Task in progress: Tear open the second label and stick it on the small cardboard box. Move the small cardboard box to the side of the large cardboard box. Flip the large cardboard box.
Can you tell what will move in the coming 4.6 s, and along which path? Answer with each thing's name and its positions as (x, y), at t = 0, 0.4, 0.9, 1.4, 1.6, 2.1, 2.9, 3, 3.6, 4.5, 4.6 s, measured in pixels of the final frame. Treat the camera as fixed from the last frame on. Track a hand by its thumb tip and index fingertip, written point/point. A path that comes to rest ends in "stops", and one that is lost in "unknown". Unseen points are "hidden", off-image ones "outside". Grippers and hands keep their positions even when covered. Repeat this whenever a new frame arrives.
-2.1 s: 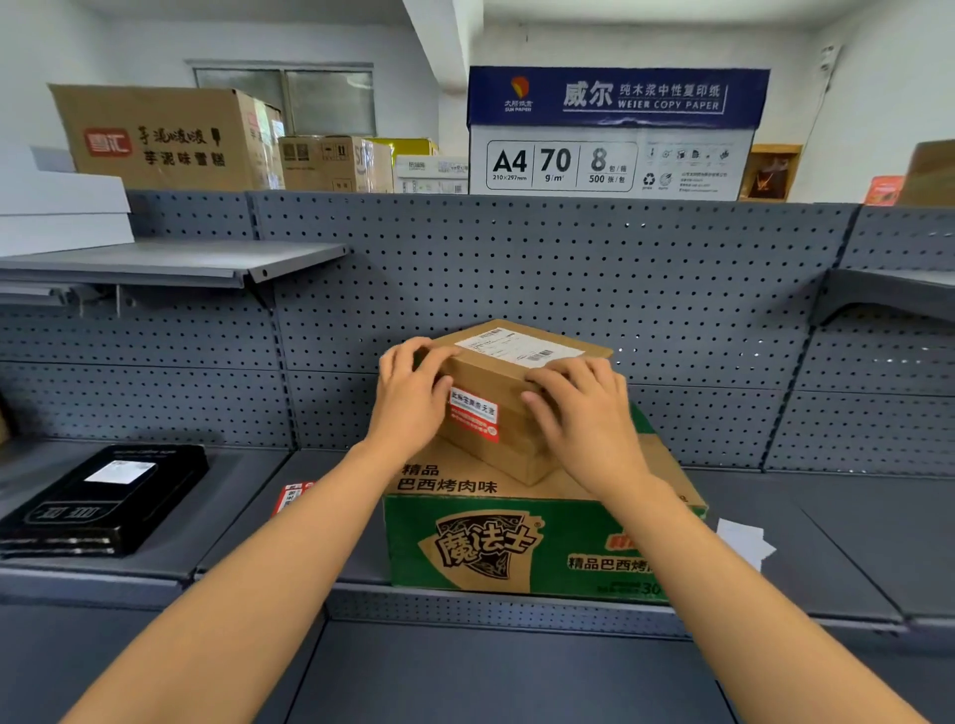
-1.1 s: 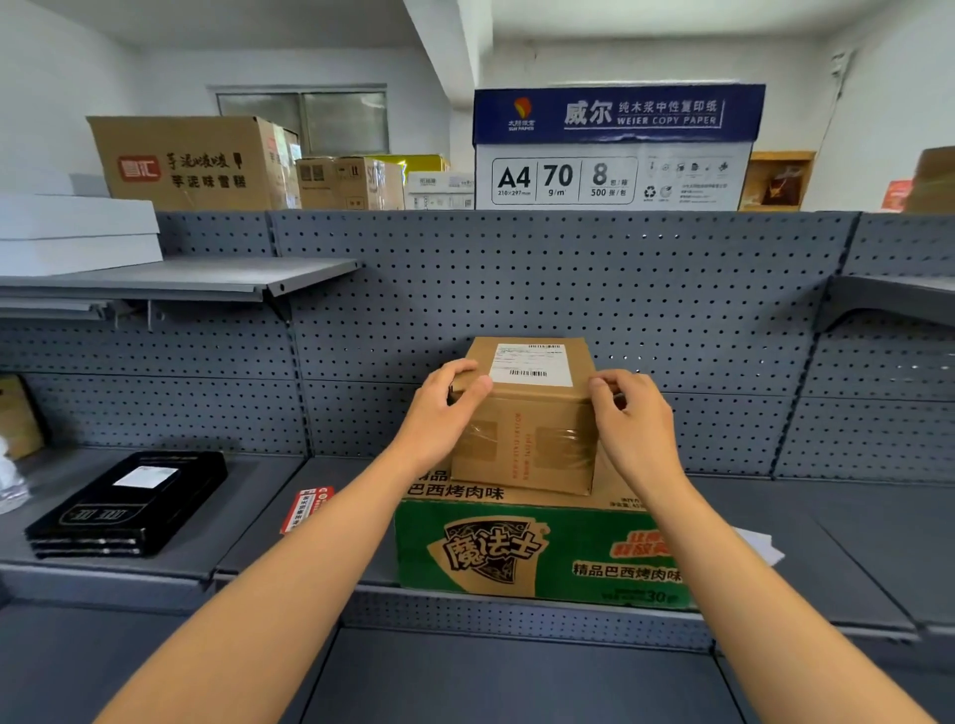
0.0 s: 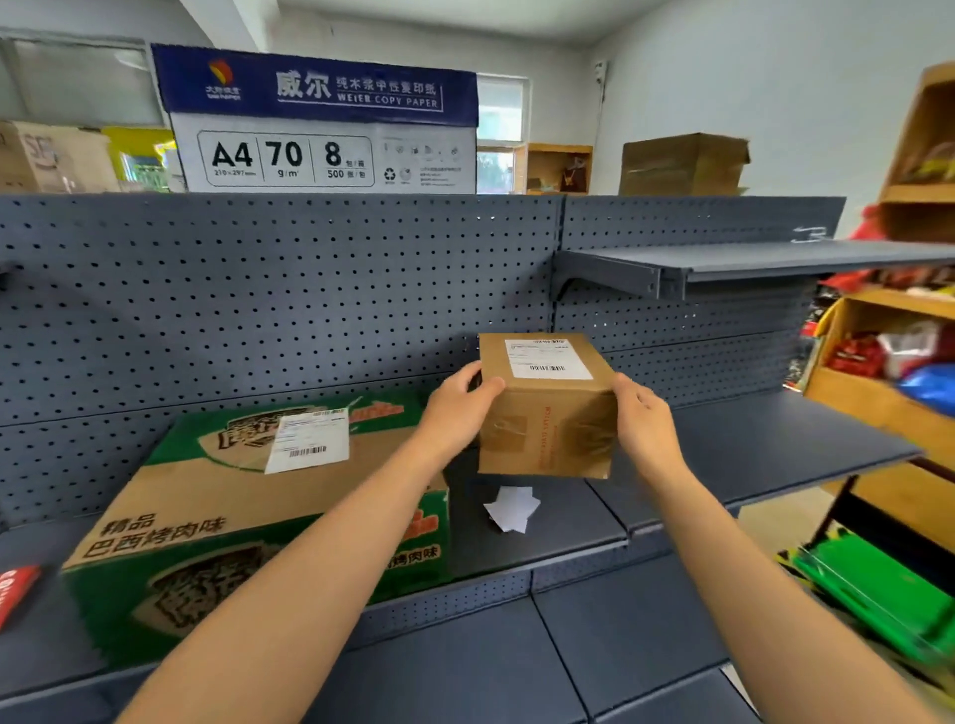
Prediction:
small brown cardboard box: (546, 403) (614, 442) (611, 449) stops
large green and brown cardboard box: (261, 515) (261, 515) (261, 515) (261, 515) (282, 515) (224, 553) (229, 564) (236, 561) (290, 555) (313, 561) (313, 558)
left hand: (502, 373)/(496, 357) (573, 432)/(586, 419) (545, 412)/(549, 403) (363, 392)/(379, 384) (274, 416)/(295, 414) (167, 483)/(190, 508) (29, 573)/(29, 615) (39, 574)/(45, 611) (97, 523)/(121, 540) (170, 495)/(184, 487) (173, 496)/(185, 476)
right hand: (620, 376)/(597, 391) (685, 423)/(677, 417) (658, 408)/(646, 410) (480, 385)/(482, 399) (425, 404)/(422, 415) (389, 432)/(398, 457) (313, 440)/(321, 425) (314, 440)/(324, 423) (364, 452)/(396, 426) (391, 480)/(439, 488) (385, 477)/(434, 488)

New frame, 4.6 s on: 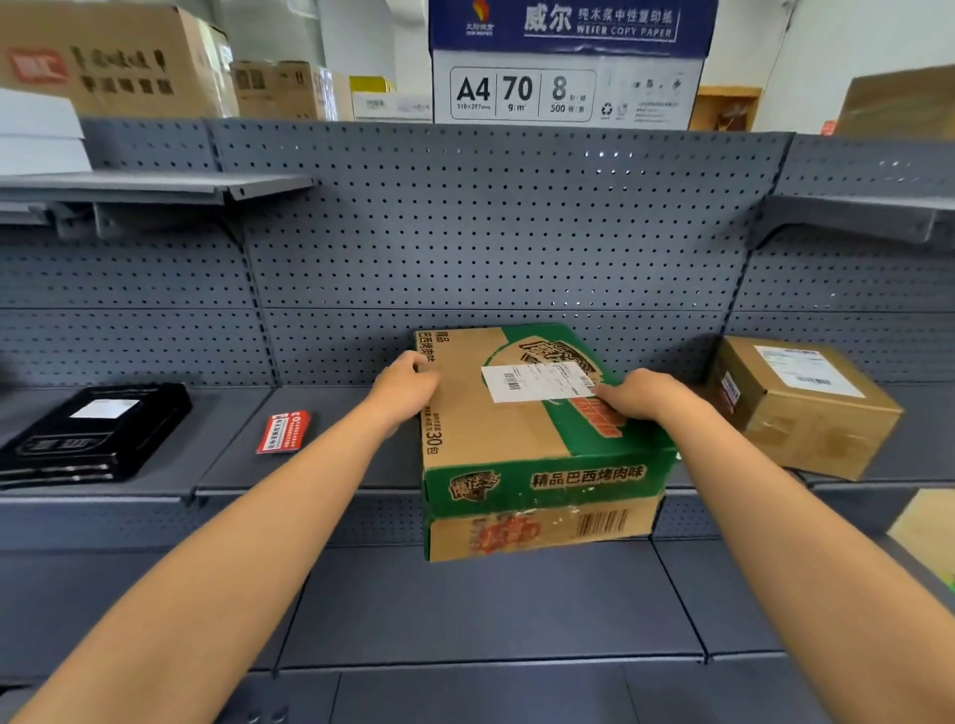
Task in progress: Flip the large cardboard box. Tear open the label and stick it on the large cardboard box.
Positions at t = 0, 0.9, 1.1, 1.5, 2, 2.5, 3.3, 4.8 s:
large green and brown cardboard box: (537, 436) (515, 418) stops
red and white sticker label: hidden hidden hidden hidden (284, 430) (408, 362) (560, 383) (500, 350)
left hand: (432, 370)/(433, 358) (338, 362)/(349, 366) (290, 384)/(303, 388) (282, 449)/(276, 441) (267, 421)/(273, 426) (402, 359)/(406, 356) (561, 385)/(560, 381) (475, 359)/(474, 356)
right hand: (590, 386)/(625, 405) (454, 349)/(450, 362) (383, 360)/(379, 374) (338, 399)/(341, 410) (340, 393)/(347, 411) (413, 341)/(410, 368) (571, 374)/(561, 393) (638, 365)/(631, 363)

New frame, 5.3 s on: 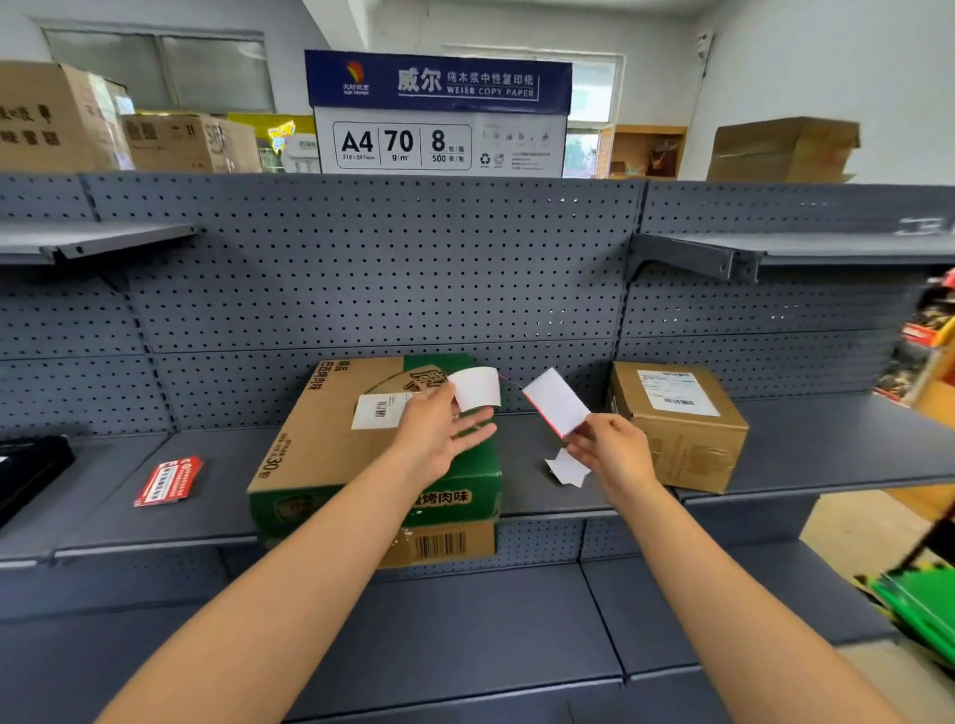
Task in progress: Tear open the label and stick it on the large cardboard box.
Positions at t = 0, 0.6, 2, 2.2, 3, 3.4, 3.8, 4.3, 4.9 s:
red and white sticker label: (475, 388) (498, 411) (448, 403) (457, 403) (470, 397) (447, 385) (423, 418) (367, 467) (339, 515)
white label backing paper: (555, 402) (575, 431) (577, 435) (571, 438) (554, 465) stops
left hand: (455, 392)/(463, 389) (472, 399)/(483, 401) (426, 368)/(427, 384) (436, 368)/(437, 384) (447, 367)/(444, 384) (436, 369)/(450, 393) (374, 405)/(390, 399) (325, 462)/(327, 466) (333, 489)/(343, 439)
right hand: (588, 420)/(580, 421) (611, 449)/(602, 451) (590, 428)/(585, 429) (585, 434)/(578, 436) (500, 373)/(501, 395) (466, 373)/(439, 395) (483, 395)/(433, 422) (423, 436)/(397, 467) (347, 485)/(345, 438)

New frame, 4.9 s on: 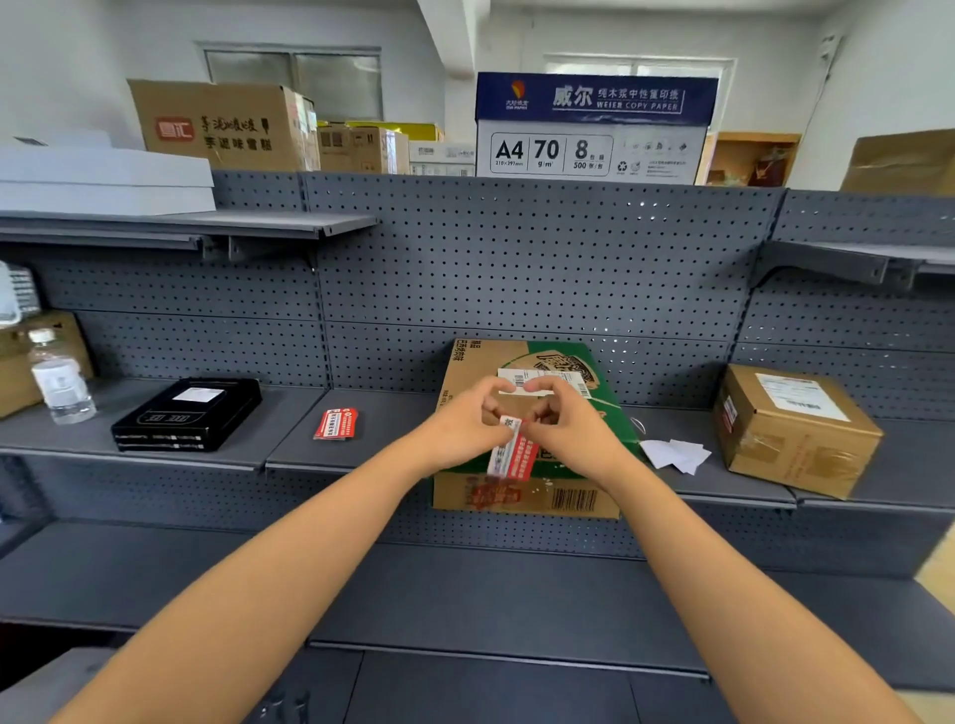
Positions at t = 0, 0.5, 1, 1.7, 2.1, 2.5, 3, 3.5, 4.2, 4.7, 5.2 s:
red and white sticker label: (515, 451) (527, 425) (533, 487) (533, 482) stops
left hand: (514, 429)/(518, 392) (498, 436)/(495, 428) (503, 484)/(503, 484) (506, 479)/(504, 479) (506, 473)/(504, 476) (507, 468)/(497, 477) (521, 484)/(491, 411) (516, 497)/(493, 422) (511, 484)/(492, 420) (516, 457)/(494, 421) (516, 495)/(492, 422)
right hand: (523, 428)/(523, 391) (560, 419)/(564, 408) (559, 484)/(567, 470) (559, 481)/(570, 483) (558, 479)/(568, 485) (552, 473)/(567, 488) (536, 477)/(565, 415) (547, 502)/(560, 421) (549, 491)/(563, 425) (549, 463)/(567, 422) (545, 501)/(570, 419)

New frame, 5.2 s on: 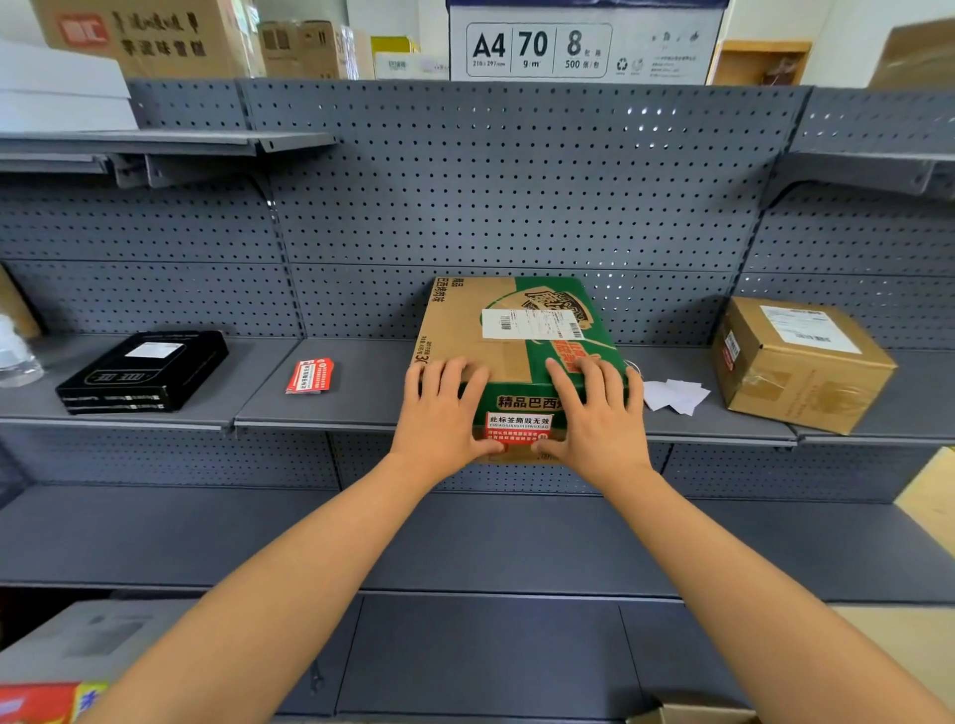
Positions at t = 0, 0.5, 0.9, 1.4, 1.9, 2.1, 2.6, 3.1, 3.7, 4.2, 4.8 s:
large green and brown cardboard box: (516, 366) (516, 366) (516, 366) (475, 385) (477, 384) (484, 383) (484, 381) (503, 384) (507, 372) (501, 374) (511, 380)
red and white sticker label: (518, 428) (520, 426) (447, 434) (447, 434) (447, 434) (447, 434) (447, 434) hidden hidden hidden hidden
left hand: (505, 445)/(476, 369) (515, 434)/(480, 367) (489, 419)/(471, 365) (375, 356)/(376, 360) (331, 370)/(355, 377) (342, 381)/(368, 380) (352, 378)/(367, 371) (366, 359)/(379, 367) (411, 297)/(414, 299) (410, 303)/(405, 313) (396, 356)/(412, 374)
right hand: (535, 450)/(562, 362) (524, 432)/(561, 369) (553, 406)/(571, 367) (544, 331)/(545, 363) (570, 312)/(569, 299) (573, 307)/(579, 293) (570, 307)/(586, 293) (618, 321)/(628, 342) (646, 343)/(646, 377) (633, 328)/(633, 341) (605, 313)/(620, 296)

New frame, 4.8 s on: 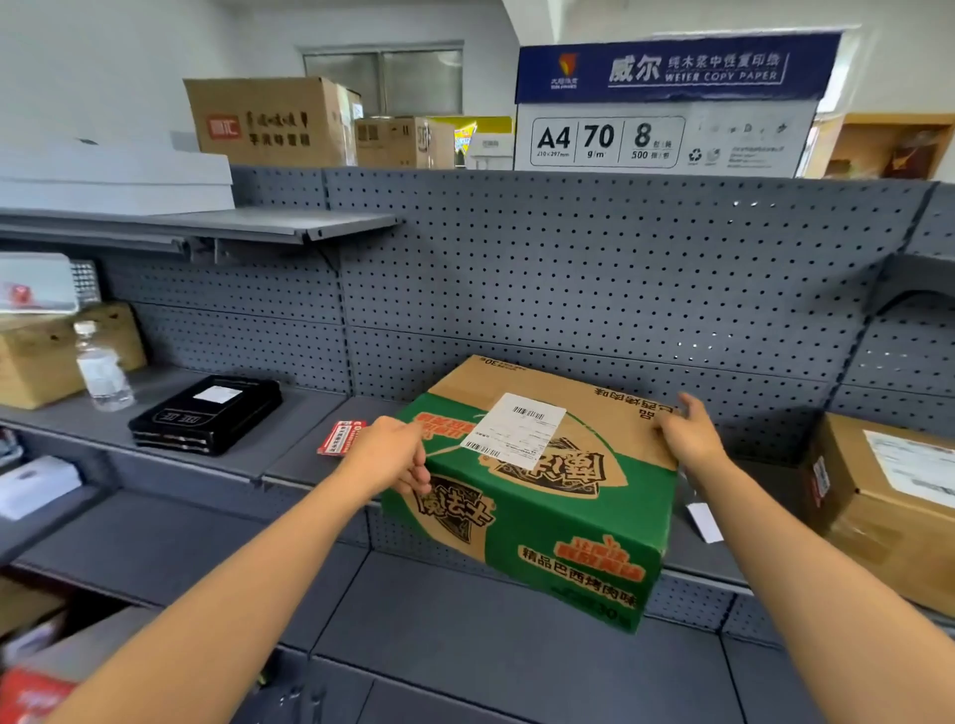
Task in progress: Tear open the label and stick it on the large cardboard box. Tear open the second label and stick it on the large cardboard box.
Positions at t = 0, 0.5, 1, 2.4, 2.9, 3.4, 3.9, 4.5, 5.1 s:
large green and brown cardboard box: (534, 481) (537, 481) (541, 492) (534, 466) (544, 461) stops
red and white sticker label: hidden hidden hidden hidden hidden (330, 435) (342, 435) (339, 433) (442, 340)
left hand: (410, 441)/(422, 463) (409, 414)/(421, 434) (412, 395)/(424, 413) (462, 399)/(476, 401) (405, 373)/(423, 376) (325, 418)/(333, 421) (340, 449)/(334, 444) (328, 444)/(326, 446) (431, 359)/(427, 364)
right hand: (656, 416)/(677, 397) (674, 422)/(680, 422) (676, 445)/(679, 472) (673, 463)/(643, 468) (578, 381)/(562, 392) (382, 394)/(376, 409) (373, 403)/(376, 420) (371, 388)/(373, 418) (445, 344)/(439, 360)

